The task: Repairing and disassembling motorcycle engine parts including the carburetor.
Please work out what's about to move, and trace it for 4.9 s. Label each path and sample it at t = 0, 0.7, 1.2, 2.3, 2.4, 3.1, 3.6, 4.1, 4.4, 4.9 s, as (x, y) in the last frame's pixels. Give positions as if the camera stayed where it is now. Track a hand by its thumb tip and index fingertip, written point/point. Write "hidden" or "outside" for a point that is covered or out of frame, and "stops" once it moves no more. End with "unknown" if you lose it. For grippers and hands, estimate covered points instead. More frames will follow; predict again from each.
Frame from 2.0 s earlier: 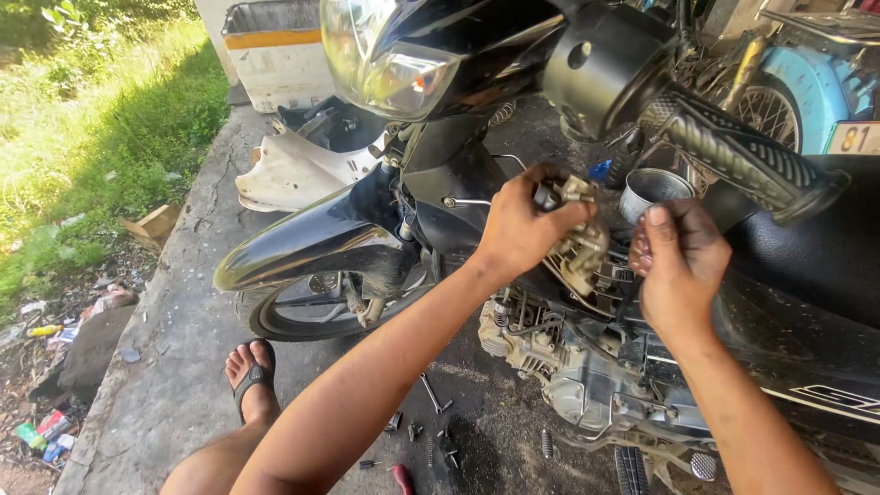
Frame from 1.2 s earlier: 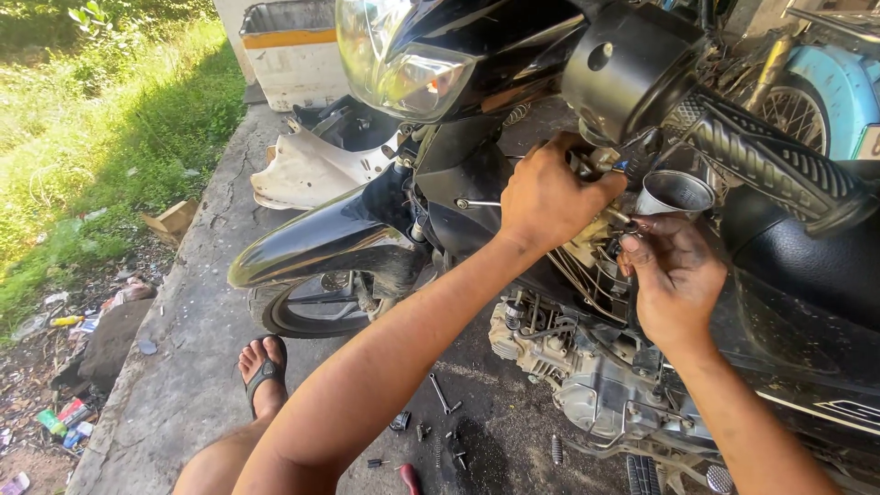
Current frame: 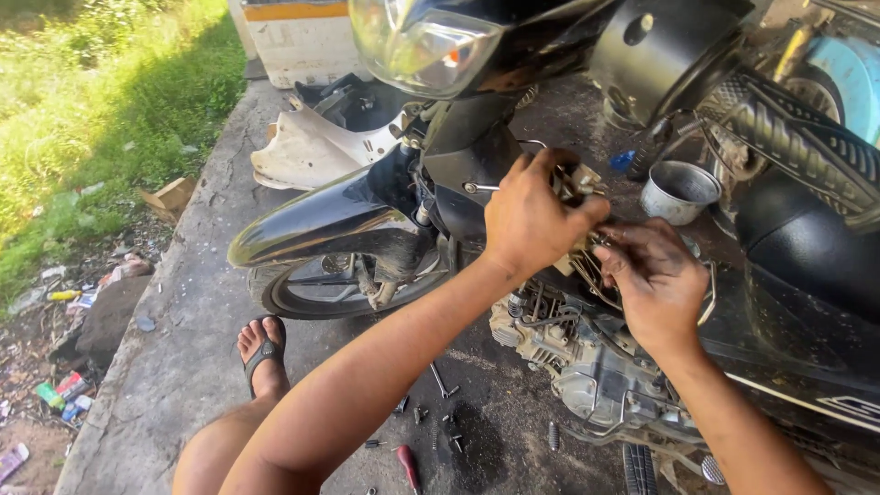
dirty metal carburetor: (579, 213) (578, 236) (615, 203) (569, 207) stops
black rubber fuel hose: hidden hidden (651, 277) (620, 276) (620, 275) (614, 270) stops
throttle slide with needle and spring: hidden hidden hidden hidden hidden hidden hidden (510, 324) (510, 341) (500, 342)
left hand: (600, 206)/(568, 161) (596, 231)/(567, 186) (625, 196)/(622, 147) (569, 214)/(560, 158) (563, 213)/(553, 160) (500, 324)/(496, 291) (500, 322)/(502, 282) (503, 346)/(513, 303) (504, 355)/(522, 319) (487, 354)/(514, 338)
right hand: (601, 249)/(606, 236) (596, 280)/(606, 274) (649, 208)/(636, 189) (601, 212)/(593, 191) (600, 216)/(594, 192) (563, 348)/(566, 335) (526, 336)/(536, 293) (513, 348)/(515, 316) (516, 361)/(515, 325) (515, 362)/(519, 328)

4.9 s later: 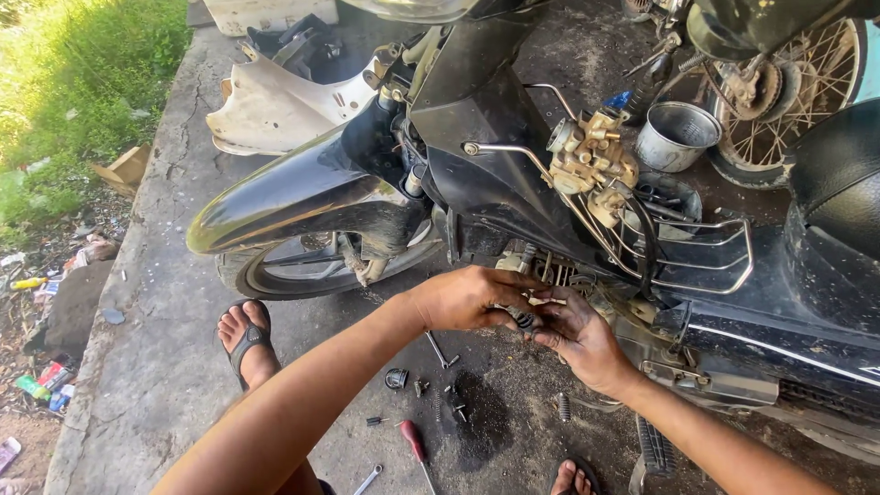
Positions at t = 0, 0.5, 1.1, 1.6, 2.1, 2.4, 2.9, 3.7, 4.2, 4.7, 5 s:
throttle slide with needle and spring: (523, 319) (525, 325) (532, 327) (531, 322) (539, 317) (540, 312) (537, 319) (533, 316) (545, 317) (553, 308) (551, 295)
left hand: (512, 335)/(541, 316) (512, 329)/(542, 308) (511, 341)/(528, 318) (501, 334)/(532, 316) (504, 329)/(532, 313) (500, 323)/(533, 306) (514, 336)/(535, 304) (509, 339)/(525, 318) (509, 332)/(524, 284) (529, 331)/(536, 296) (527, 313)/(528, 276)
right hand: (537, 338)/(538, 301) (540, 336)/(527, 317) (547, 328)/(529, 313) (548, 327)/(535, 305) (558, 322)/(546, 303) (557, 320)/(542, 297) (565, 324)/(552, 300) (556, 319)/(540, 298) (573, 316)/(564, 295) (573, 305)/(555, 282) (573, 299)/(560, 281)

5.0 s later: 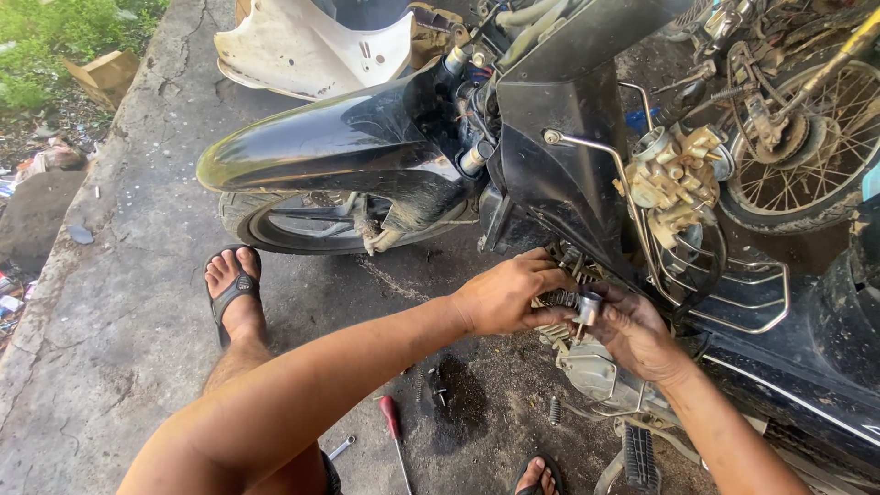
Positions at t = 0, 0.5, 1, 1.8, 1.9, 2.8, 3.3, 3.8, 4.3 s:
throttle slide with needle and spring: (586, 307) (586, 307) (584, 307) (581, 313) (579, 314) (582, 316) (581, 316) (578, 319) (565, 329)
left hand: (568, 323)/(572, 284) (568, 338)/(589, 285) (560, 318)/(579, 289) (552, 323)/(575, 293) (550, 325)/(574, 295) (552, 322)/(567, 293) (548, 323)/(569, 298) (548, 323)/(570, 296) (555, 334)/(566, 309)
right hand: (602, 314)/(589, 293) (603, 287)/(579, 291) (596, 286)/(572, 291) (588, 291)/(572, 310) (589, 291)/(573, 312) (590, 300)/(577, 313) (591, 295)/(583, 315) (583, 291)/(574, 297) (571, 296)/(559, 305)

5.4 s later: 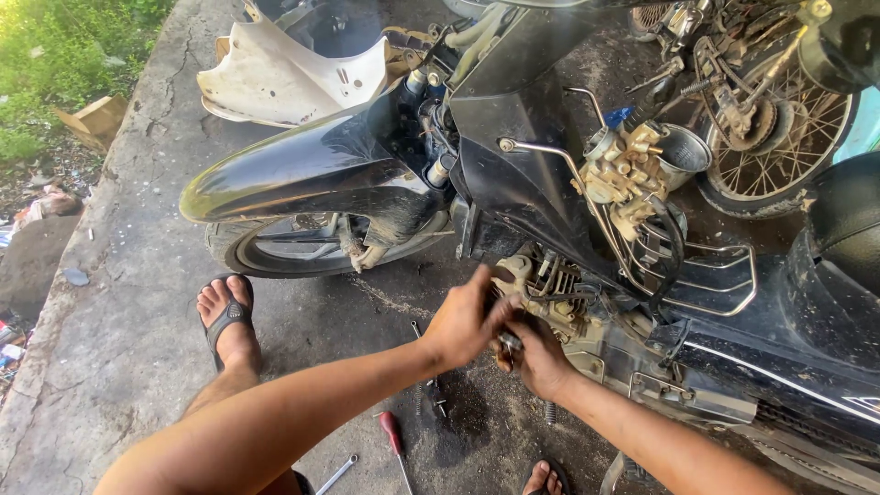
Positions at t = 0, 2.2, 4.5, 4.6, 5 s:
throttle slide with needle and spring: (507, 340) (411, 340) hidden hidden hidden
left hand: (519, 299)/(500, 288) (412, 357)/(417, 338) (432, 318)/(433, 311) (452, 302)/(453, 293) (511, 261)/(520, 266)

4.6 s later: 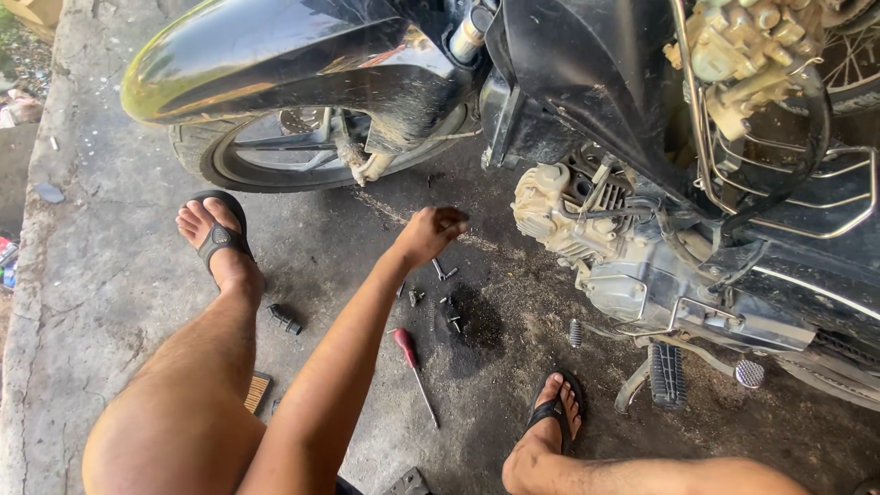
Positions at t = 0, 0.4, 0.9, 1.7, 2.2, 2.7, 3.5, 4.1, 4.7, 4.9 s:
throttle cable with metal elbow: (600, 179) (600, 179) (540, 164) (594, 130) (567, 155) (514, 144) (536, 149) (521, 149) (505, 136) (490, 123)
left hand: (466, 228)/(466, 217) (538, 178)/(547, 184) (553, 233)/(577, 221) (486, 147)/(522, 135) (537, 164)/(581, 149) (558, 197)/(572, 168) (594, 184)/(613, 174) (598, 208)/(608, 204) (585, 179)/(577, 143) (576, 179)/(566, 144)
right hand: (813, 404)/(811, 345) (713, 376)/(710, 317) (585, 242)/(577, 240) (615, 215)/(604, 228) (602, 238)/(594, 236) (615, 221)/(613, 204) (773, 212)/(759, 207) (623, 195)/(632, 175) (626, 197)/(624, 192) (619, 183)/(648, 167)

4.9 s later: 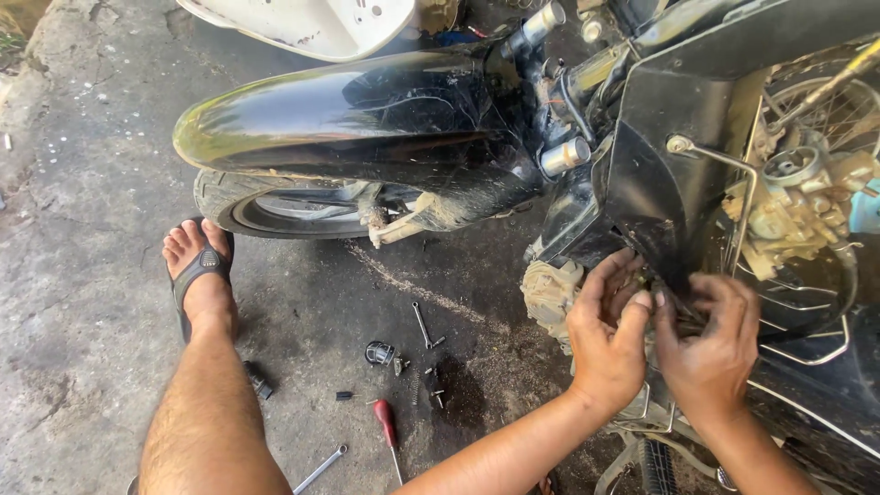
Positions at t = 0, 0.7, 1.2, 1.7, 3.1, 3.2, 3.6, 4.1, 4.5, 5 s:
throttle cable with metal elbow: (660, 286) (630, 278) hidden hidden hidden hidden hidden hidden hidden hidden
left hand: (641, 294)/(625, 253) (611, 278)/(626, 261) (582, 278)/(596, 272) (562, 281)/(569, 274) (686, 371)/(681, 325) (662, 373)/(662, 343) (720, 394)/(718, 362) (725, 368)/(736, 374) (724, 362)/(719, 376) (709, 362)/(699, 385)
right hand: (665, 294)/(694, 284) (642, 274)/(736, 217) outside unknown

